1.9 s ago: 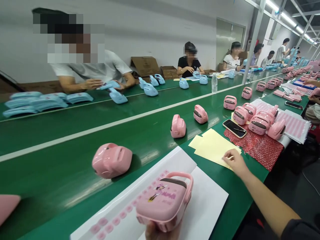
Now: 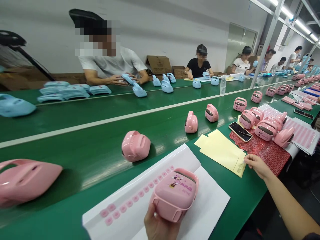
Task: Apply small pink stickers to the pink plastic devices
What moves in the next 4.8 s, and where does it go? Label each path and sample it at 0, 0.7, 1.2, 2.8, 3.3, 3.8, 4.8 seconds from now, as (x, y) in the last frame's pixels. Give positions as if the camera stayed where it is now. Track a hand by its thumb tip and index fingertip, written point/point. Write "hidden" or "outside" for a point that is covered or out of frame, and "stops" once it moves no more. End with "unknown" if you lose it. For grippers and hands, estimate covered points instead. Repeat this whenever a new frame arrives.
pink plastic device with handle: (175, 193) (187, 196) (184, 197) hidden hidden hidden outside
pink plastic device with handle: (191, 123) (191, 123) (191, 123) (191, 123) (198, 122) (198, 140) (203, 138)
white sheet of pink stickers: (160, 200) (160, 200) (160, 200) (160, 200) (160, 200) (160, 200) (182, 206)
left hand: (154, 196)/(163, 182) (177, 188)/(175, 181) (173, 191)/(174, 185) unknown
right hand: (242, 159)/(245, 162) (188, 194)/(193, 193) (188, 190)/(192, 192) unknown

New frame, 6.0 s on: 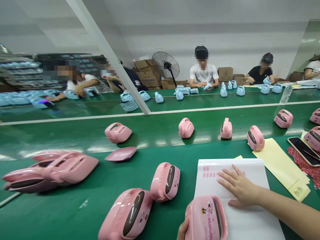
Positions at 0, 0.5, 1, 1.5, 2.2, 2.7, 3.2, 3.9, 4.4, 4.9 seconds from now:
pink plastic device with handle: hidden hidden (208, 221) (219, 183) (220, 188) (220, 188) (207, 168) (207, 170) stops
right hand: (226, 202)/(215, 179) (225, 182)/(220, 156) (223, 176)/(219, 151) (223, 158)/(218, 147) (205, 165)/(195, 159) (205, 161)/(201, 156) (224, 165)/(229, 156) (218, 167)/(226, 159) (221, 162)/(225, 154) (230, 152)/(234, 148)

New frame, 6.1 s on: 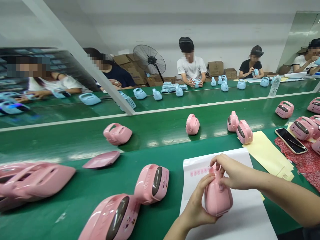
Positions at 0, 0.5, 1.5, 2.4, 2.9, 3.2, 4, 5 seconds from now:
pink plastic device with handle: (218, 193) (217, 194) (217, 197) (211, 198) (221, 117) (226, 119) (231, 115) (231, 115)
pink plastic device with handle: (245, 132) (245, 132) (245, 132) (245, 132) (245, 132) (245, 132) (225, 136) (181, 141)
left hand: (218, 213)/(214, 177) (214, 215)/(212, 177) (216, 215)/(213, 180) (203, 229)/(204, 173) (219, 179)/(220, 174) unknown
right hand: (223, 183)/(210, 169) (220, 182)/(211, 166) (224, 187)/(206, 167) (216, 170)/(209, 150) (220, 111)/(223, 107) (222, 112)/(225, 109) (230, 130)/(223, 122) (273, 159)/(271, 145)

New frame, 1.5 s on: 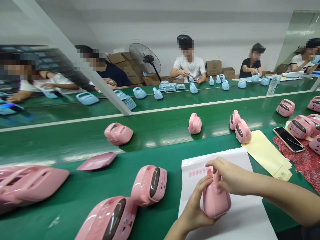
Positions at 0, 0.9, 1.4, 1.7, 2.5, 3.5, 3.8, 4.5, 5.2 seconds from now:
pink plastic device with handle: (217, 197) (210, 198) (219, 116) (224, 119) (233, 115) stops
pink plastic device with handle: (243, 131) (243, 131) (243, 131) (243, 131) (220, 137) (184, 141) stops
blank yellow backing sheet: (265, 151) (265, 151) (265, 151) (265, 151) (265, 151) (265, 151) (276, 145) (279, 147) outside
left hand: (215, 216)/(212, 181) (202, 230)/(202, 173) (218, 179)/(219, 174) unknown
right hand: (223, 187)/(205, 167) (215, 170)/(208, 150) (218, 111)/(222, 106) (221, 112)/(223, 109) (229, 130)/(221, 122) (272, 158)/(270, 144) (278, 170)/(279, 157) (270, 174)/(277, 155) outside

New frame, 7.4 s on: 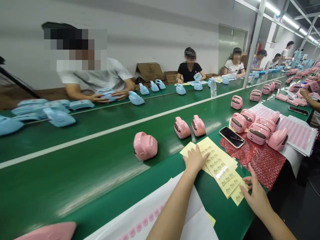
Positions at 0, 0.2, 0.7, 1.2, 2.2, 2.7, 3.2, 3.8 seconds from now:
pink plastic device with handle: (198, 126) (198, 126) (198, 126) (210, 125) (179, 179) outside outside outside
left hand: (208, 153)/(199, 145) (213, 153)/(203, 144) (198, 230)/(202, 216) (203, 237)/(200, 208) unknown
right hand: (242, 185)/(249, 166) (236, 192)/(241, 171) (206, 133)/(214, 120) (218, 122)/(228, 114) (244, 185)/(246, 186) (240, 192)/(245, 194) outside/(207, 236) outside

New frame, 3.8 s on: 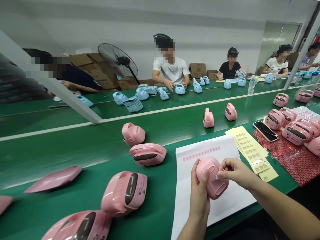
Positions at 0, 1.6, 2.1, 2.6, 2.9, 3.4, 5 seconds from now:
pink plastic device with handle: (212, 177) hidden (152, 204) (152, 204) (152, 204) (152, 204) hidden
white sheet of pink stickers: (210, 181) (215, 179) (217, 168) (222, 157) (223, 168) (222, 193) (215, 188)
right hand: (214, 175)/(220, 175) (226, 152)/(231, 139) (232, 125)/(234, 116) (254, 138)/(255, 126) (258, 168)/(253, 154) (269, 198)/(262, 173) unknown

